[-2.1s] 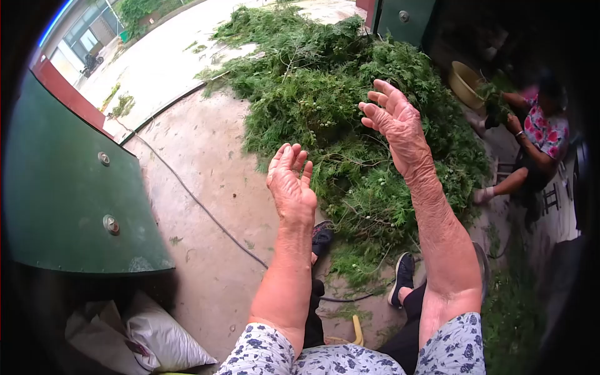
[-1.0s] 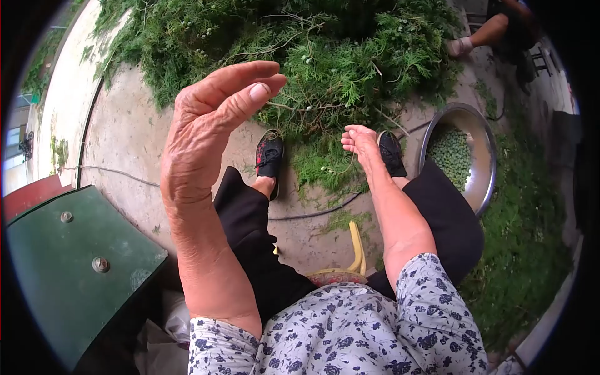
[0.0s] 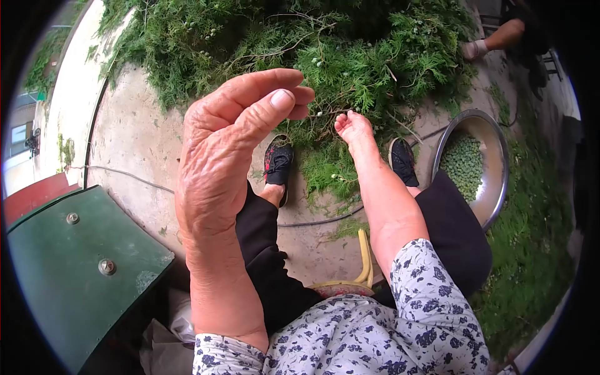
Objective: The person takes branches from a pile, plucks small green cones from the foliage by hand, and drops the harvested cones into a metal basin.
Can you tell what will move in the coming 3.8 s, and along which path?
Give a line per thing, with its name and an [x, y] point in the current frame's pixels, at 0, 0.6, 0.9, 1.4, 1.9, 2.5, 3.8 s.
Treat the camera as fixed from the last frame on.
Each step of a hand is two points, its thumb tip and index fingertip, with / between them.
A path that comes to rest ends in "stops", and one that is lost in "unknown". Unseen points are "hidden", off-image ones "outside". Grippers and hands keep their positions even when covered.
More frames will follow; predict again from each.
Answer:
forked cypress branch: [333, 109] [334, 94] [335, 100] [340, 95] [322, 153] hidden hidden
left hand: [290, 95]/[296, 77] [299, 96]/[306, 82] [303, 100]/[310, 82] unknown
right hand: [351, 110]/[347, 112] [347, 107]/[349, 110] [342, 118]/[352, 113] [337, 109]/[334, 111] [344, 133]/[344, 136] [409, 90]/[421, 108] [490, 95]/[474, 69]

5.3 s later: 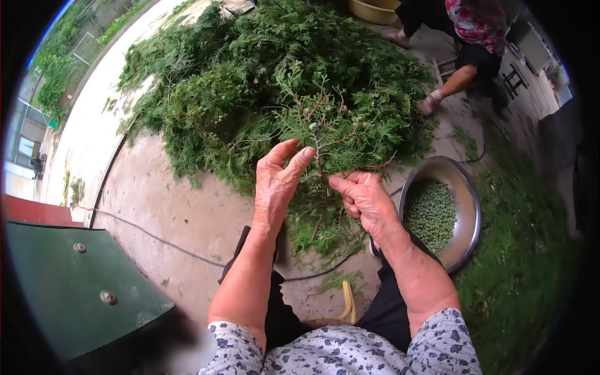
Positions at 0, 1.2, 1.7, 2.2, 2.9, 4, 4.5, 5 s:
forked cypress branch: [321, 155] [319, 173] [329, 186] [321, 184] [316, 178] [323, 175] [319, 175] [319, 177]
handful of small green cones: hidden hidden hidden hidden [376, 165] [377, 148] hidden hidden
left hand: [308, 149]/[303, 150] [323, 165]/[322, 169] [332, 177]/[335, 173] [317, 162]/[313, 166] [295, 150]/[293, 155] [326, 175]/[323, 170] [319, 168]/[317, 164] [317, 169]/[315, 167]
right hand: [333, 177]/[336, 184] [368, 140]/[364, 143] [343, 169]/[340, 169] [364, 151]/[359, 146] [376, 143]/[374, 142] [380, 139]/[377, 137] [352, 159]/[348, 158] [358, 152]/[356, 152]

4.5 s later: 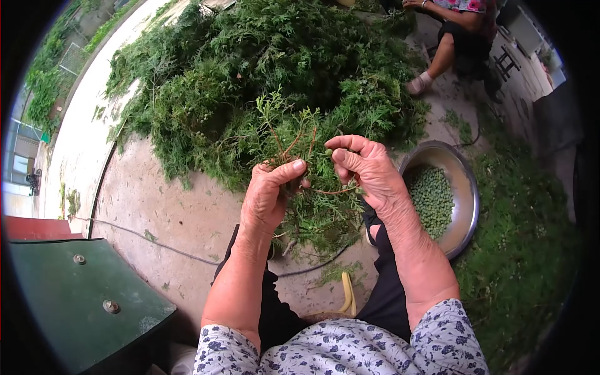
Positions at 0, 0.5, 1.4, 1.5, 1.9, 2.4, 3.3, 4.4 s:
handful of small green cones: hidden hidden [338, 152] [341, 149] [348, 143] [360, 144] [345, 147] hidden
left hand: [302, 162]/[300, 158] [300, 163]/[298, 160] [285, 150]/[286, 154] [296, 155]/[297, 155] [320, 174]/[313, 172] [309, 173]/[300, 167] [309, 169]/[303, 167] [298, 164]/[296, 167]
right hand: [335, 150]/[332, 149] [342, 142]/[340, 142] [345, 148]/[333, 143] [345, 147]/[336, 141] [346, 145]/[345, 140] [370, 128]/[363, 128] [339, 143]/[339, 140] [345, 143]/[340, 140]

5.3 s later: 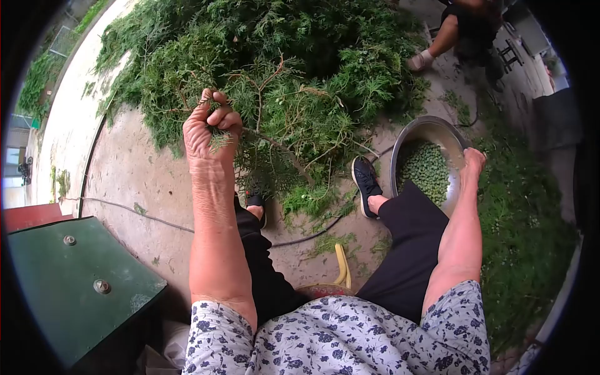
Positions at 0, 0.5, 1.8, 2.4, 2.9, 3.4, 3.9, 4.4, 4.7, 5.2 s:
forked cypress branch: [267, 133] [269, 128] [296, 90] [322, 138] [319, 150] [323, 155] [326, 163] [296, 147] [296, 136] [327, 149]
left hand: [204, 98]/[208, 92] [198, 100]/[199, 94] [297, 128]/[317, 111] [324, 128]/[323, 122] [323, 130]/[317, 133] [329, 131]/[321, 145] [341, 149]/[338, 154] [280, 107]/[284, 130] [284, 102]/[296, 116] [262, 88]/[265, 76]
right hand: [468, 147]/[467, 145] [469, 160]/[468, 161] [342, 118]/[336, 114] [346, 111]/[337, 119] [339, 121]/[335, 107] [337, 120]/[332, 115] [355, 137]/[355, 128] [464, 148]/[464, 144] [392, 146]/[398, 123] [372, 122]/[369, 124]

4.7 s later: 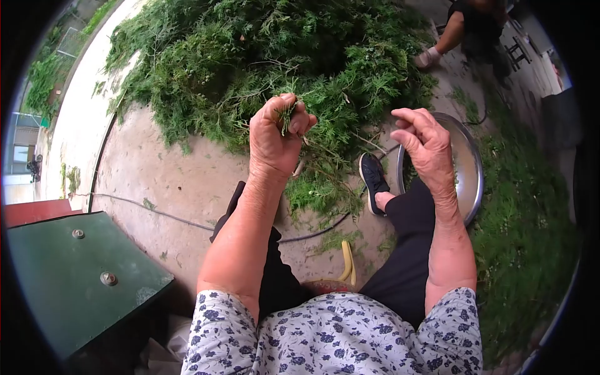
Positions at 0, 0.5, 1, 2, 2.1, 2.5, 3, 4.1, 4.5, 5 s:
forked cypress branch: [295, 127] [327, 140] [321, 106] [322, 143] [322, 142] [315, 141] [300, 119] [174, 130] hidden hidden
left hand: [284, 95]/[295, 107] [262, 81]/[265, 70] [252, 91]/[253, 90] [303, 115]/[308, 102] [302, 112]/[307, 99] [293, 97]/[291, 93] [198, 103]/[194, 103] [131, 149]/[130, 145] [174, 135]/[166, 124] [275, 135]/[270, 117]
right hand: [392, 137]/[397, 114] [371, 113]/[368, 114] [411, 94]/[402, 96] [357, 115]/[354, 119] [359, 114]/[356, 118] [362, 110]/[358, 115] [384, 101]/[380, 104] [206, 104]/[208, 104] [163, 122]/[167, 122] [410, 139]/[404, 134]

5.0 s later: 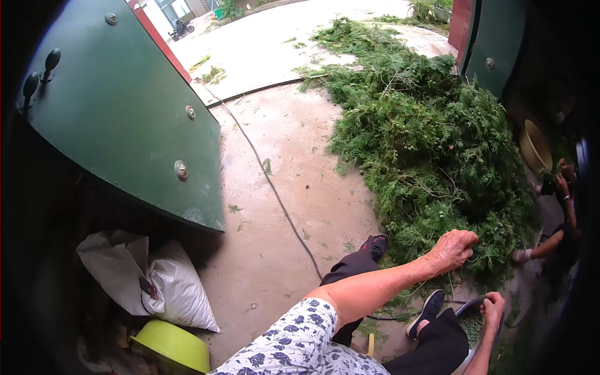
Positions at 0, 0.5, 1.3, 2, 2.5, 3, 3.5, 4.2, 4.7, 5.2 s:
cone-laden cypress sprig: hidden hidden [434, 231] [472, 248] [494, 234] [485, 224] [486, 230] [487, 241] [493, 238] [487, 237]
left hand: [468, 251]/[473, 240] [453, 200]/[453, 196] [455, 197]/[455, 195] [469, 229]/[468, 226] [482, 229]/[480, 234] [486, 238]/[487, 229] [487, 244]/[489, 237] [487, 258]/[493, 246] [489, 253]/[492, 244] [488, 250]/[488, 242]
right hand: [487, 302]/[487, 297] [493, 309]/[493, 306] [429, 249]/[432, 245] [493, 263]/[491, 256] [479, 278]/[484, 269] [488, 271]/[490, 267] [493, 257]/[498, 251] [489, 255]/[496, 250] [513, 255]/[505, 254] [517, 254]/[510, 251]

